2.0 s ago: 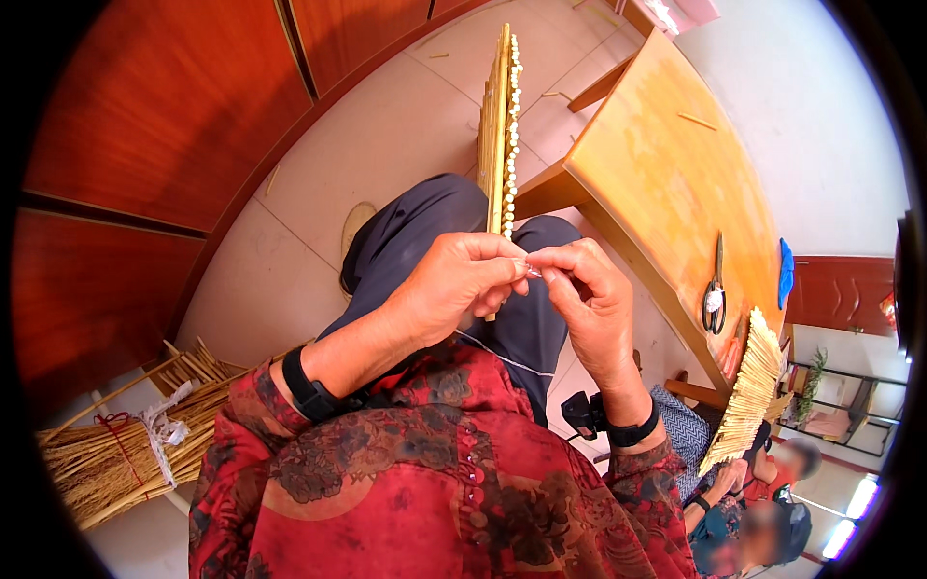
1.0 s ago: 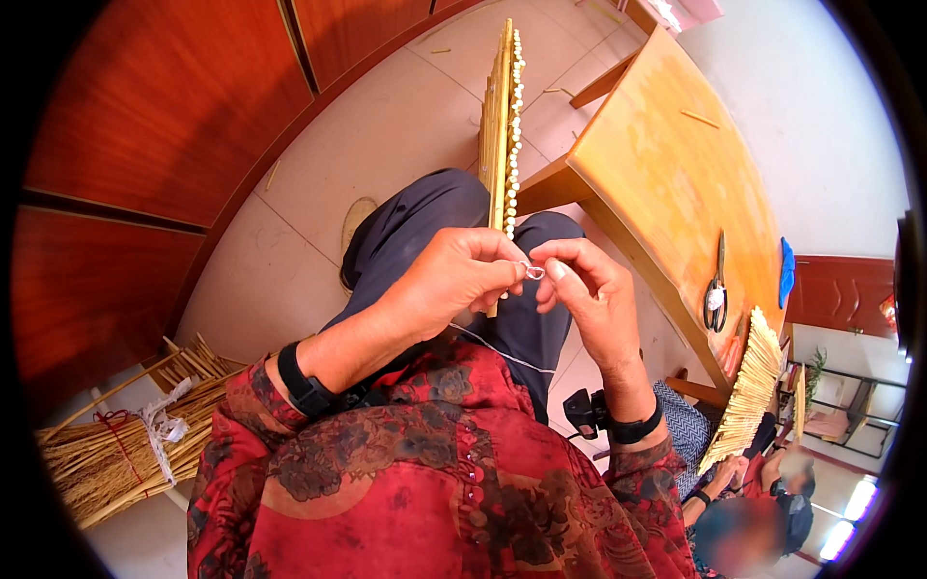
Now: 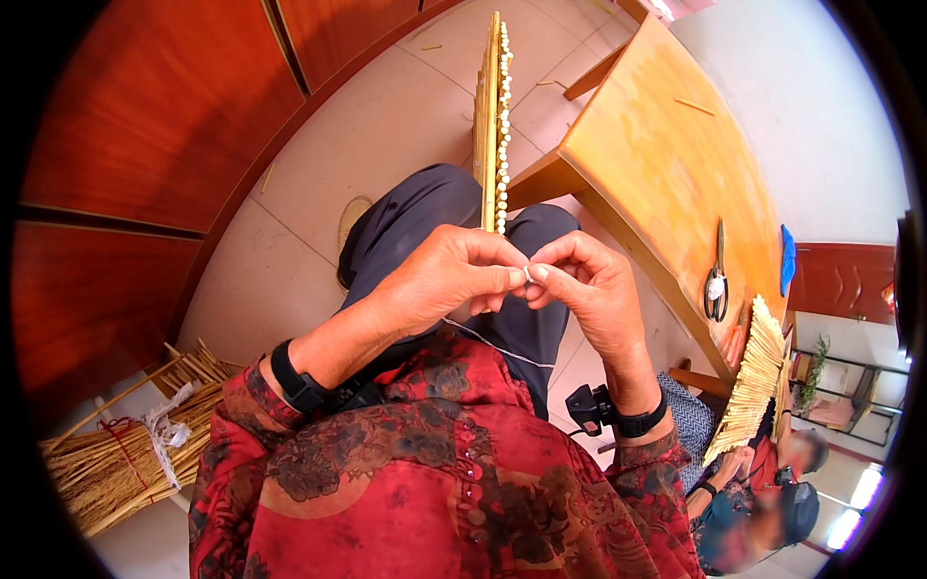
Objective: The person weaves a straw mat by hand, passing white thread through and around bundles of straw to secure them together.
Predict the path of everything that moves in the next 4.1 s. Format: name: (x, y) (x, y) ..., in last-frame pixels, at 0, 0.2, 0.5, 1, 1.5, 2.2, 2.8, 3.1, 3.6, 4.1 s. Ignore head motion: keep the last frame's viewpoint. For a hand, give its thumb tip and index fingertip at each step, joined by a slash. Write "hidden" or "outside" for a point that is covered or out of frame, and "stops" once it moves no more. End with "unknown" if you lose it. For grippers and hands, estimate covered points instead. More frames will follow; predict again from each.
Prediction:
white thread with needle: (529, 274) (526, 274) (523, 273) (525, 272) (524, 268) (525, 265) (521, 261) (525, 260) (498, 253) (472, 233)
left hand: (521, 273)/(529, 279) (522, 272)/(528, 279) (520, 274)/(526, 280) (514, 271)/(522, 276) (515, 264)/(519, 273) (514, 267)/(519, 274) (503, 246)/(511, 262) (513, 261)/(518, 261) (484, 253)/(484, 257) (459, 234)/(462, 239)
right hand: (539, 268)/(536, 265) (536, 268)/(534, 266) (531, 271)/(532, 269) (537, 274)/(533, 269) (537, 272)/(538, 270) (549, 256)/(540, 261) (551, 249)/(545, 255) (541, 253)/(535, 254) (511, 249)/(509, 250) (517, 244)/(513, 209)

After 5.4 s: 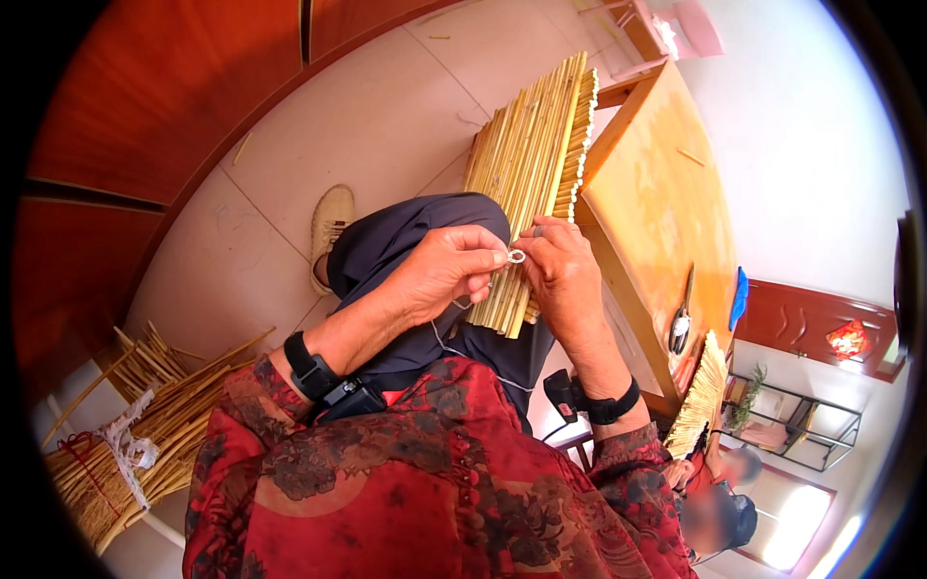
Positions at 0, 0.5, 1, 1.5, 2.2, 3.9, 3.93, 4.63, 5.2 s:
left hand: (501, 251)/(505, 258) (502, 249)/(505, 255) (505, 253)/(504, 260) (508, 248)/(508, 254) (506, 253)/(508, 256) (520, 256)/(515, 264) (519, 256)/(516, 264) (513, 254)/(511, 262) (505, 267)/(499, 273)
right hand: (521, 256)/(522, 248) (520, 259)/(524, 249) (520, 258)/(520, 249) (520, 267)/(519, 233) (531, 261)/(535, 249) (534, 251)/(535, 239) (535, 250)/(537, 237) (537, 245)/(542, 234) (541, 243)/(549, 236)

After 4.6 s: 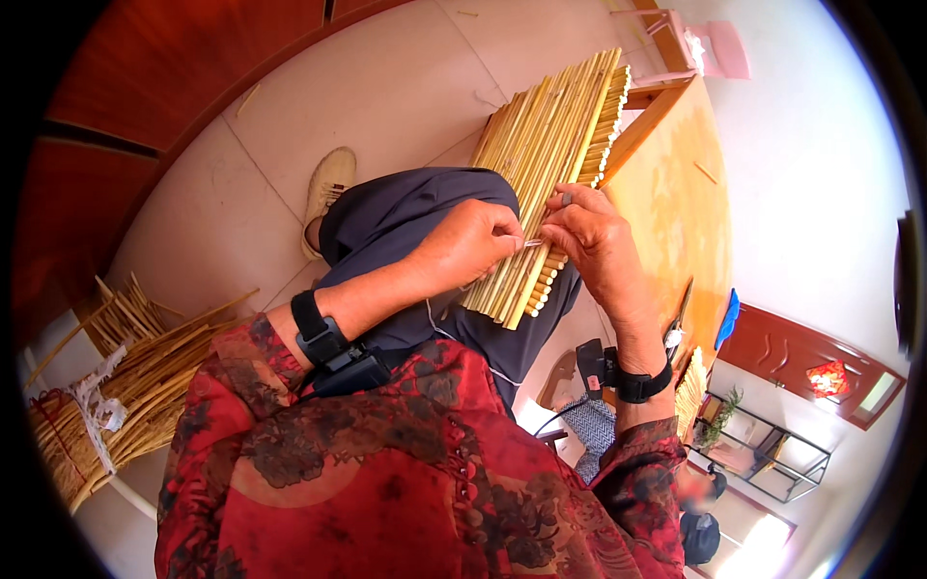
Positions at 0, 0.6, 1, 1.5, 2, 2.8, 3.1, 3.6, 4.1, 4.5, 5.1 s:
white thread with needle: (532, 243) (527, 250) (525, 249) (517, 258) (518, 259) (526, 250) stops
left hand: (521, 242)/(517, 249) (512, 254)/(504, 260) (509, 254)/(506, 260) (490, 275)/(488, 279) (490, 274)/(485, 279) (512, 259)/(532, 256) (516, 257)/(531, 255) (516, 256)/(529, 253) (516, 258)/(533, 253) (512, 260)/(529, 252) (514, 256)/(534, 242)
right hand: (547, 236)/(554, 226) (551, 235)/(561, 229) (551, 232)/(559, 226) (550, 233)/(557, 225) (549, 231)/(557, 224) (563, 249)/(569, 225) (545, 259)/(552, 236) (556, 246)/(555, 230) (544, 252)/(548, 234) (558, 239)/(558, 221) (560, 240)/(542, 211)

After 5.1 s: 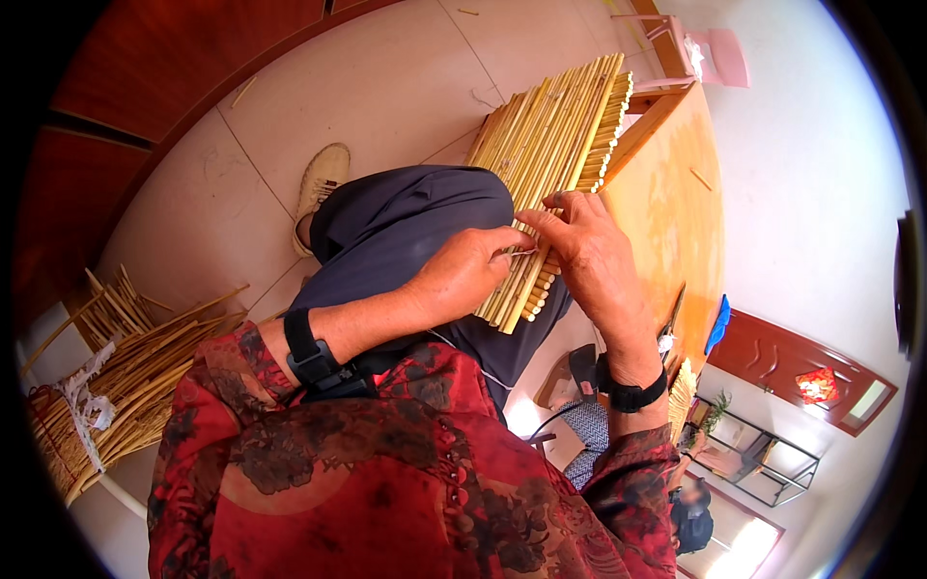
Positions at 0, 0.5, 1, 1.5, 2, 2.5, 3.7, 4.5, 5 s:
woven straw mat: (546, 169) (548, 172) (550, 174) (549, 173) (550, 172) (549, 173) (576, 205) (559, 196) (486, 143)
white thread with needle: (521, 252) (523, 251) (538, 249) (522, 252) (526, 254) (536, 258) (504, 281) (586, 431) (632, 437)
left hand: (507, 258)/(528, 244) (506, 258)/(523, 244) (512, 266)/(529, 251) (509, 259)/(525, 246) (510, 261)/(529, 244) (513, 282)/(516, 278) (478, 294)/(470, 305) (590, 241)/(617, 265) (510, 115)/(524, 134)
right hand: (554, 244)/(537, 213) (558, 243)/(558, 233) (561, 242)/(561, 230) (565, 246)/(559, 222) (549, 253)/(552, 238) (550, 249)/(552, 240) (485, 370)/(489, 344) (571, 474)/(541, 468) (647, 492)/(635, 491)

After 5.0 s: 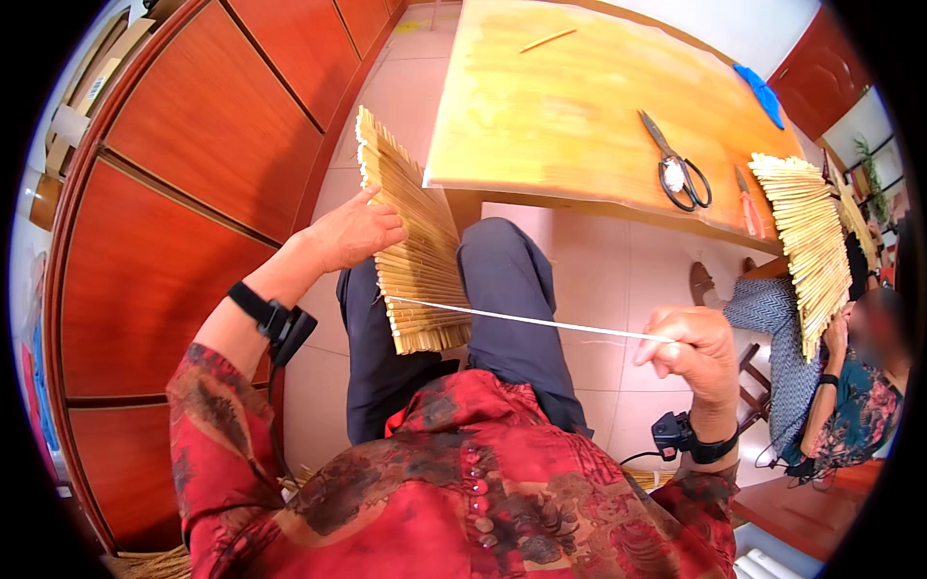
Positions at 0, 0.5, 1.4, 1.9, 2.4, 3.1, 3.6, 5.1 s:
woven straw mat: (413, 243) (388, 268) (330, 306) (327, 296) (266, 279) (243, 240) (303, 294) (334, 247)
white thread with needle: (521, 320) (546, 279) (565, 185) (513, 164) (489, 155) (448, 124) (429, 275) (370, 292)
left hand: (372, 241)/(392, 234) (332, 255)/(340, 250) (317, 311)/(313, 306) (309, 289)/(302, 276) (216, 272)/(205, 257) (193, 253)/(187, 261) (270, 300)/(260, 308) (340, 333)/(347, 338)
right hand: (655, 348)/(639, 357) (735, 268)/(718, 274) unknown

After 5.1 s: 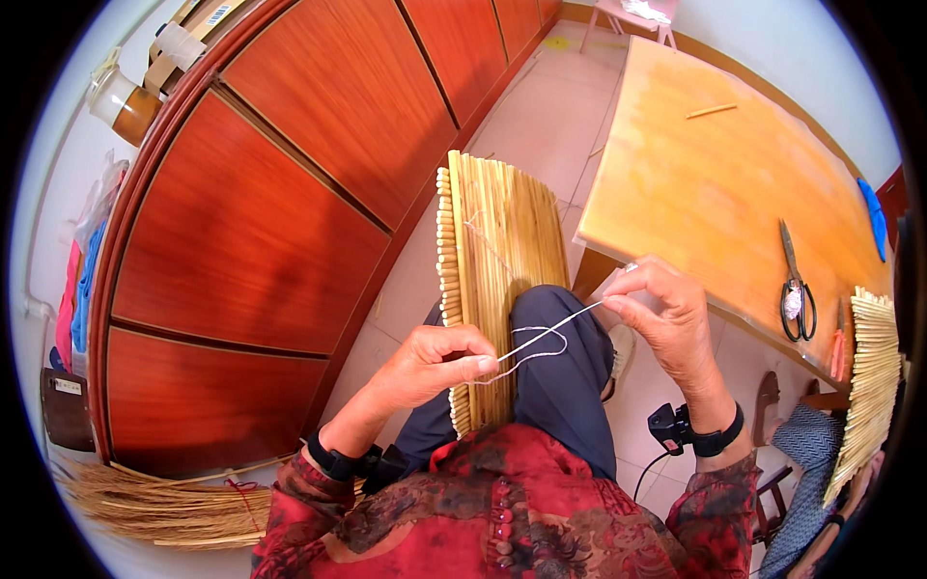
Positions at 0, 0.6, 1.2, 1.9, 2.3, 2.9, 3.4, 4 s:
woven straw mat: (495, 275) (495, 275) (490, 264) (487, 254) stops
white thread with needle: (539, 336) (552, 326) (537, 327) (532, 321) (533, 324) (463, 241) (466, 233) (469, 230)
left hand: (492, 365)/(493, 370) (445, 302)/(430, 260) (474, 276)/(465, 251) (468, 280)/(460, 254) (466, 283)/(456, 260) (467, 282)/(455, 259) (466, 284)/(452, 261) (469, 293)/(456, 274)
right hand: (609, 308)/(612, 301) (590, 256)/(574, 260) (493, 241)/(485, 232) (476, 232)/(479, 227) (477, 240)/(482, 240) (471, 254)/(473, 253) (475, 258)/(472, 251) (488, 241)/(479, 232)

